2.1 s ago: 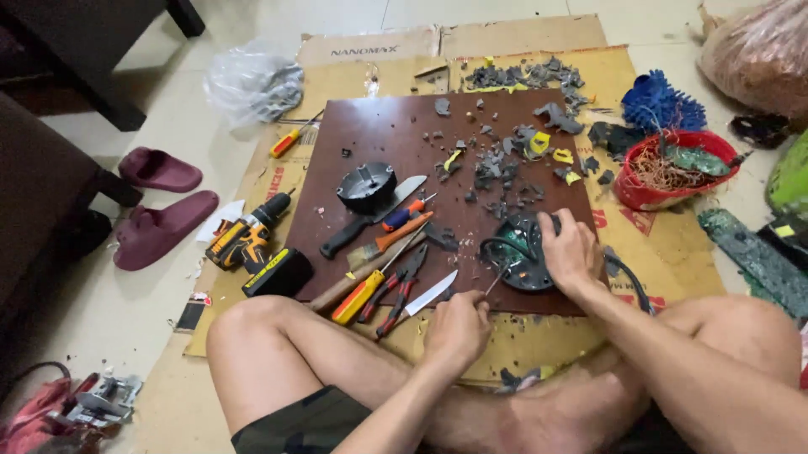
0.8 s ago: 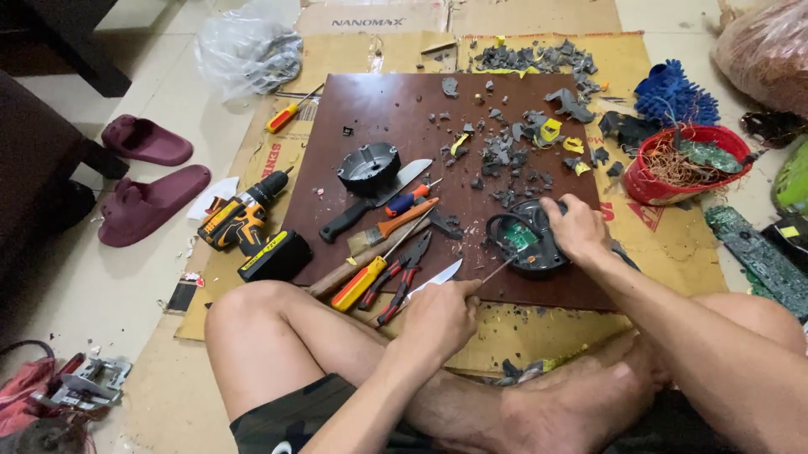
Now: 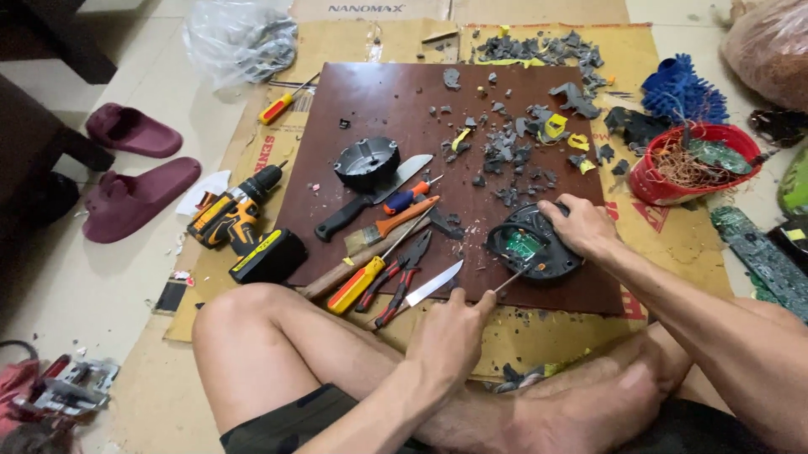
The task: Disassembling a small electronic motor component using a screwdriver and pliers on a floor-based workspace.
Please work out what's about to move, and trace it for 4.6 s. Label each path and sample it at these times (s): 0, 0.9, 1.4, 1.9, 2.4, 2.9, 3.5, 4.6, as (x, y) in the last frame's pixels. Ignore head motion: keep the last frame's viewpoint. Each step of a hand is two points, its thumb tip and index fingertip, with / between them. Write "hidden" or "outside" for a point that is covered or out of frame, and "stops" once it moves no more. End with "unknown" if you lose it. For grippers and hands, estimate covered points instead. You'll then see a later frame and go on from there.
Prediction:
round black motor housing with circuit board and cord: (535, 245) (547, 248) (535, 242) (534, 245) (534, 242) (548, 232) (547, 236) (549, 259)
long screwdriver with purple handle: (495, 293) (487, 272) (496, 308) (499, 301) (513, 287) (536, 294) (504, 273) hidden
left hand: (471, 320)/(491, 295) (457, 288)/(478, 281) (498, 316)/(496, 296) (480, 311)/(502, 302) (494, 305)/(512, 291) (533, 301)/(533, 287) (491, 293)/(503, 279) (495, 284)/(501, 293)
right hand: (538, 206)/(548, 212) (542, 207)/(548, 215) (541, 206)/(551, 214) (551, 207)/(563, 214) (553, 206)/(564, 214) (579, 206)/(592, 216) (562, 193)/(569, 196) (543, 230)/(542, 229)

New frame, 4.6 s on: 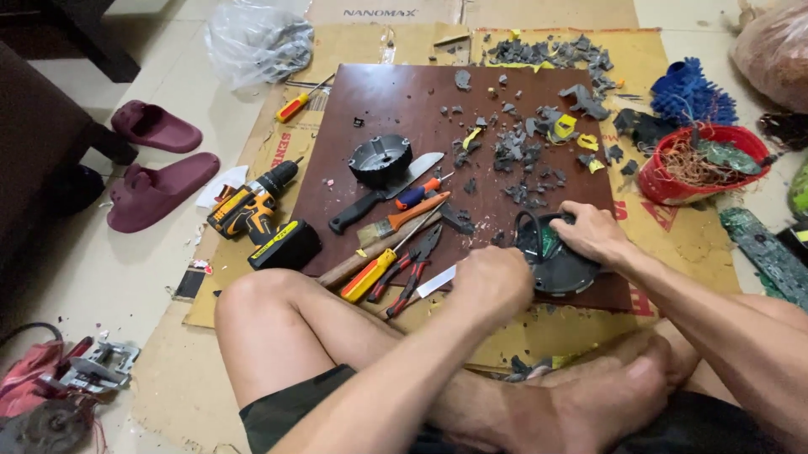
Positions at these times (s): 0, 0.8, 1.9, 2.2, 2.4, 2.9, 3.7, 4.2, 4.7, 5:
round black motor housing with circuit board and cord: (557, 253) (555, 247) (547, 253) (547, 248) (547, 248) (545, 257) (541, 257) (539, 272) (533, 275) (534, 278)
long screwdriver with purple handle: hidden (516, 264) (501, 272) (497, 274) (499, 284) (495, 281) (490, 276) (474, 267) (485, 280) (436, 266)
left hand: (504, 274)/(510, 284) (510, 287)/(521, 265) (493, 271)/(493, 279) (491, 303)/(495, 283) (494, 296)/(500, 283) (505, 278)/(500, 285) (480, 301)/(492, 284) (466, 290)/(476, 270) (475, 295)/(489, 283) (437, 279)/(438, 275)
right hand: (551, 225)/(550, 225) (579, 220)/(582, 220) (561, 227)/(563, 225) (561, 224)/(561, 223) (563, 222)/(562, 223) (552, 231)/(550, 233) (558, 229)/(557, 229) (558, 243)/(553, 251) (550, 245)/(549, 243) (533, 227)/(545, 229)

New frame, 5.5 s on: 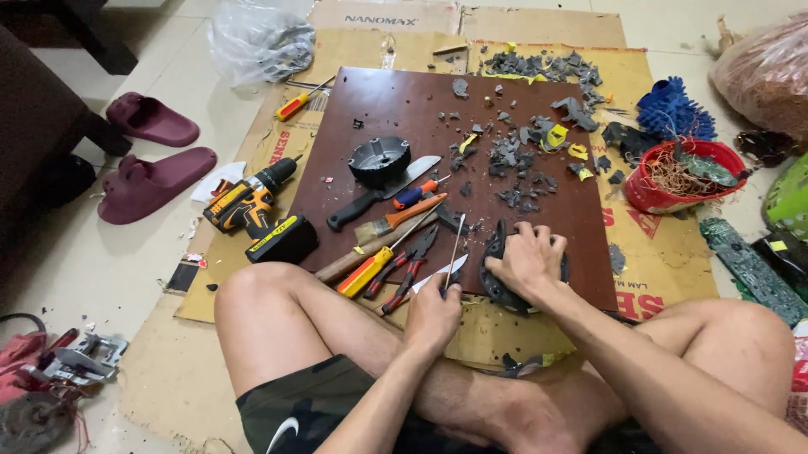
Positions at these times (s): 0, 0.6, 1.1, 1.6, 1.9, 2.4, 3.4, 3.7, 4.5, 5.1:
round black motor housing with circuit board and cord: (518, 270) (524, 265) (529, 268) (530, 266) (538, 272) (538, 274) (532, 284) (521, 281) (522, 266) (520, 263)
long screwdriver with purple handle: (448, 275) (474, 269) (500, 283) (540, 305) stops
pliers with red and black handles: (407, 264) (407, 264) (407, 264) (413, 258) (415, 256) (450, 265) (490, 279) (480, 287) (493, 282) (498, 278)
left hand: (456, 290)/(452, 281) (461, 294)/(455, 289) (467, 302)/(460, 295) (402, 283)/(388, 265) (416, 278)/(391, 265) (426, 288)/(422, 270) (464, 296)/(450, 279) (486, 308)/(476, 312) (484, 280)/(516, 281) (487, 274)/(521, 267)
right hand: (484, 261)/(513, 249) (499, 252)/(516, 239) (508, 245)/(515, 257) (513, 242)/(521, 254) (518, 246)/(522, 260) (525, 237)/(527, 256) (528, 234)/(533, 254) (540, 239)/(539, 253) (555, 233)/(548, 249) (562, 233)/(553, 252)

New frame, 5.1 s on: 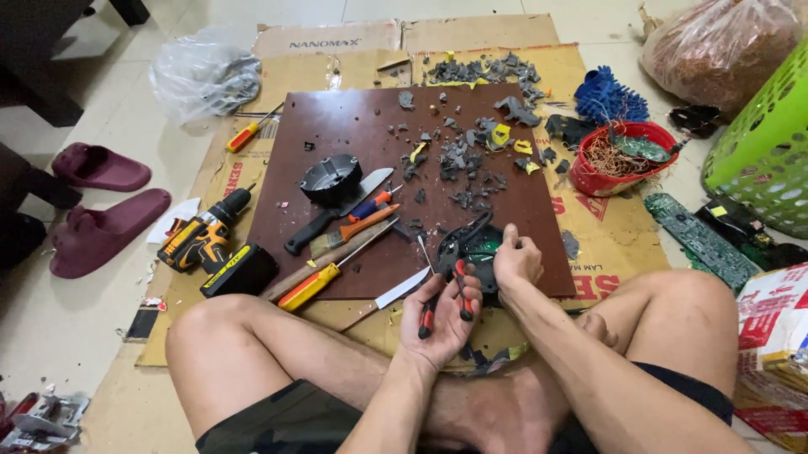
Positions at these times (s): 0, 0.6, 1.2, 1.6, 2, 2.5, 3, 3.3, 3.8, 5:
round black motor housing with circuit board and cord: (477, 260) (474, 262) (475, 262) (477, 261) (475, 262) (479, 264) (481, 262) (481, 262) (478, 257) (482, 231)
long screwdriver with purple handle: (432, 270) (432, 270) (432, 270) (432, 270) (432, 270) (432, 270) (432, 270) (432, 270) (432, 270) (400, 272)
pliers with red and black handles: (448, 277) (437, 267) (410, 277) (414, 290) (414, 291) (415, 293) (415, 293) (400, 274) (373, 258) (361, 264)
left hand: (437, 275)/(469, 264) (425, 295)/(414, 285) (389, 312)/(389, 286) (395, 325)/(397, 302) (395, 324)/(395, 301) (396, 325)/(395, 307) (399, 322)/(398, 309) (393, 307)/(392, 293) (375, 283)/(358, 269) (421, 296)/(424, 290)
right hand: (511, 227)/(507, 245) (448, 241)/(477, 228) (482, 234)/(488, 233) (465, 243)/(451, 234) (464, 255)/(453, 239) (467, 252)/(460, 235) (485, 198)/(495, 196) (448, 224)/(504, 200) (472, 239)/(477, 225) (476, 222)/(489, 195)

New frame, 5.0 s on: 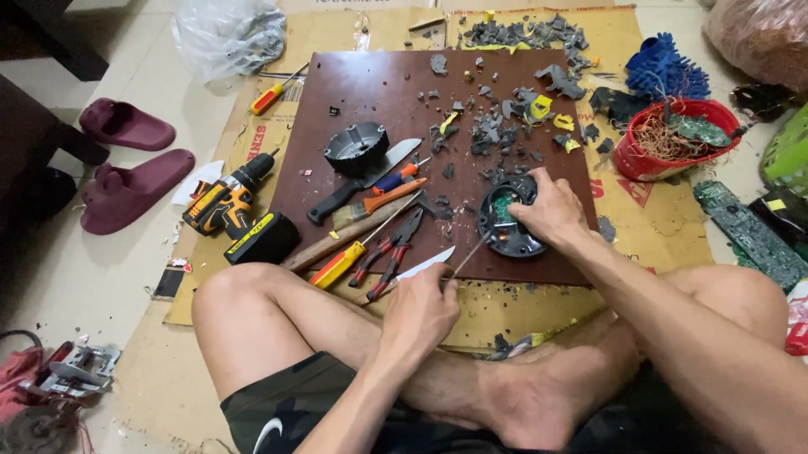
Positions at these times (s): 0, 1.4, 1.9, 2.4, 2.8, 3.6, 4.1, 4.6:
long screwdriver with purple handle: (452, 276) (475, 250) (476, 256) (477, 261) (484, 241) (481, 254) (480, 263) (475, 259)
left hand: (451, 287)/(453, 279) (474, 258)/(483, 255) (471, 272)/(468, 280) (471, 282)/(476, 267) (473, 262)/(477, 258) (471, 244)/(460, 247) (480, 275)/(482, 274) (468, 275)/(458, 274)
right hand: (511, 208)/(527, 179) (518, 210)/(535, 190) (522, 218)/(534, 193) (523, 212)/(540, 189) (523, 217)/(536, 191) (528, 219)/(540, 191) (525, 216)/(539, 192) (530, 217)/(546, 191)

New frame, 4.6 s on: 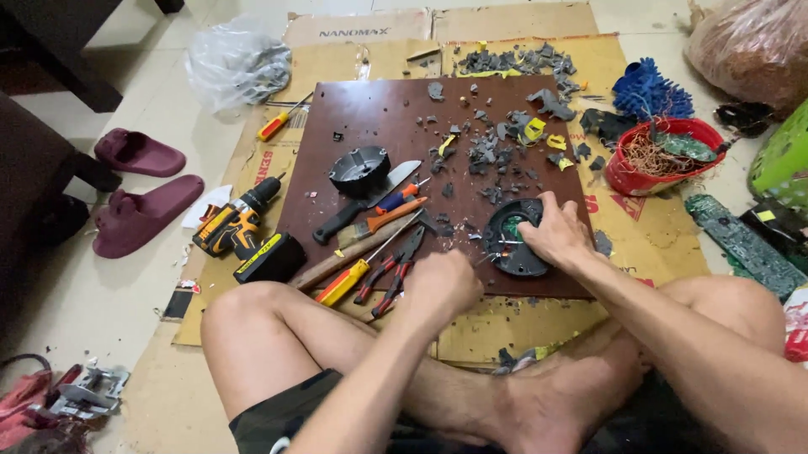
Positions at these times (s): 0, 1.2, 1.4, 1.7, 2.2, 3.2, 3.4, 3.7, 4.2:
round black motor housing with circuit board and cord: (521, 238) (517, 239) (517, 240) (518, 242) (517, 240) (517, 239) (530, 172) (525, 118) (529, 120)
long screwdriver with purple handle: (473, 267) (473, 274) (470, 275) (473, 273) (478, 271) (437, 280) stops
left hand: (467, 282)/(458, 282) (470, 289)/(476, 279) (470, 289)/(477, 280) (468, 260)/(459, 254) (474, 286)/(479, 280) (434, 291)/(438, 280) stops
right hand: (525, 226)/(539, 202) (520, 227)/(532, 205) (521, 227)/(533, 204) (520, 230)/(529, 205) (521, 227)/(534, 205) (537, 230)/(543, 243) (542, 173)/(571, 154) (547, 133)/(560, 102) (538, 133)/(564, 112)

